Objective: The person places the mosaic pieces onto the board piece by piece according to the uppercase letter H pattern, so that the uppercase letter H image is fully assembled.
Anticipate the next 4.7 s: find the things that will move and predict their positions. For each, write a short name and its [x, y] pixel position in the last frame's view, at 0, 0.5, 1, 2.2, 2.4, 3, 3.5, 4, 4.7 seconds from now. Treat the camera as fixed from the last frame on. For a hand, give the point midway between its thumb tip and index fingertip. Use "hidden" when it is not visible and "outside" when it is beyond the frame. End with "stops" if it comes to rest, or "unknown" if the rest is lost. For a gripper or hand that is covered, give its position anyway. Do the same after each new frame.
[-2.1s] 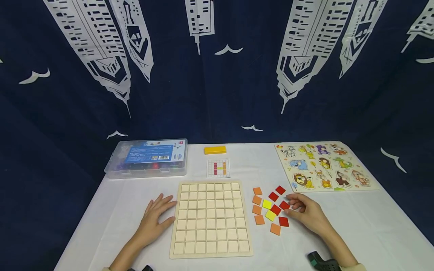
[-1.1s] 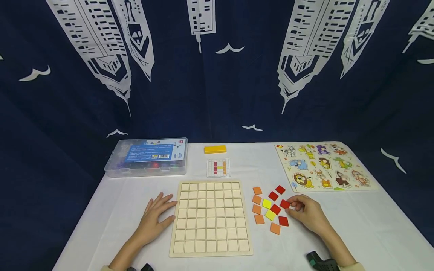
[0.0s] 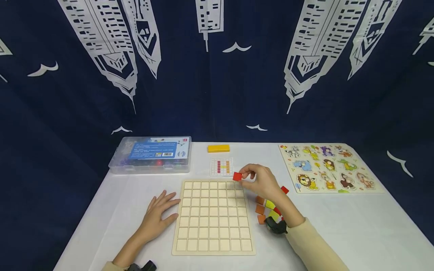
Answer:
red square tile: [237, 177] [208, 187] [205, 192] stops
right hand: [245, 179] [216, 188] [213, 194] [280, 199] [291, 206] [293, 218] [292, 221] stops

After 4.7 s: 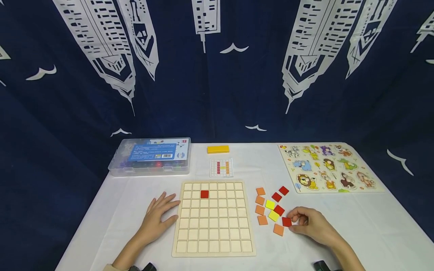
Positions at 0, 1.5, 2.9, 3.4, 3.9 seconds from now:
red square tile: [287, 222] [204, 199] [204, 203] stops
right hand: [293, 224] [211, 200] [266, 195] [289, 207] [285, 212]

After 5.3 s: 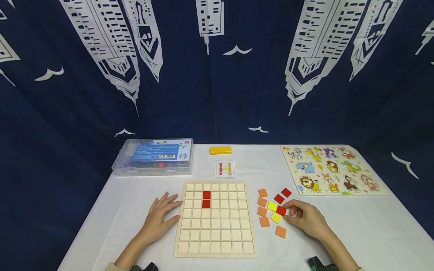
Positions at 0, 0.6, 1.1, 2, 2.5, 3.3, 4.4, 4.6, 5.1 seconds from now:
red square tile: [281, 211] [284, 208] [225, 201] [206, 213] stops
red square tile: [286, 193] [286, 193] [286, 193] [286, 193] [286, 193] [286, 193] [286, 193] [286, 193] [276, 191]
right hand: [288, 213] [288, 210] [234, 204] [215, 213] [243, 196] [291, 192] [293, 196] [293, 196] [282, 193]

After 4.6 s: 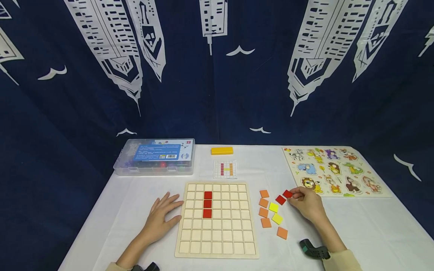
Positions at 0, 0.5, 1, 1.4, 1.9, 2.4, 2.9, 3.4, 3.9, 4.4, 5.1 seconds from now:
red square tile: [288, 194] [277, 192] [215, 215] [208, 222] stops
red square tile: [280, 199] [280, 199] [280, 199] [280, 199] [280, 199] [280, 199] [280, 199] [280, 199] [280, 200] [281, 199] [252, 204]
right hand: [295, 197] [284, 194] [224, 217] [217, 224] [216, 224] [270, 200] [288, 199] [288, 202] [287, 202] [287, 202] [259, 207]

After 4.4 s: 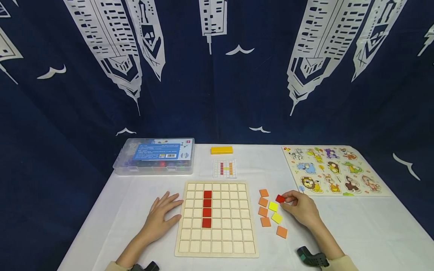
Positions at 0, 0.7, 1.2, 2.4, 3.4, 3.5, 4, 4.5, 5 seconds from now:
red square tile: [280, 199] [252, 203] [209, 229] [206, 234] stops
yellow square tile: [273, 206] [273, 206] [273, 206] [273, 206] [273, 205] [273, 205] [274, 203] [244, 199] [217, 208]
right hand: [287, 201] [259, 206] [218, 231] [271, 203] [278, 207] [279, 207] [280, 207] [251, 201] [226, 210]

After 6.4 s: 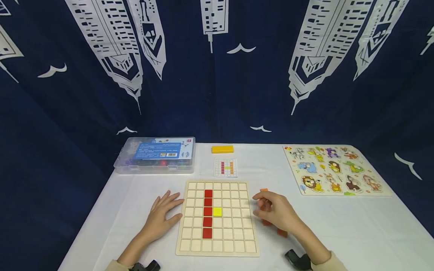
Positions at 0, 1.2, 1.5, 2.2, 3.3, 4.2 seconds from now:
yellow square tile: hidden [280, 216] [280, 216] [281, 213] [228, 211] [227, 212]
right hand: [258, 207] [283, 217] [284, 217] [287, 215] [235, 212] [268, 190]

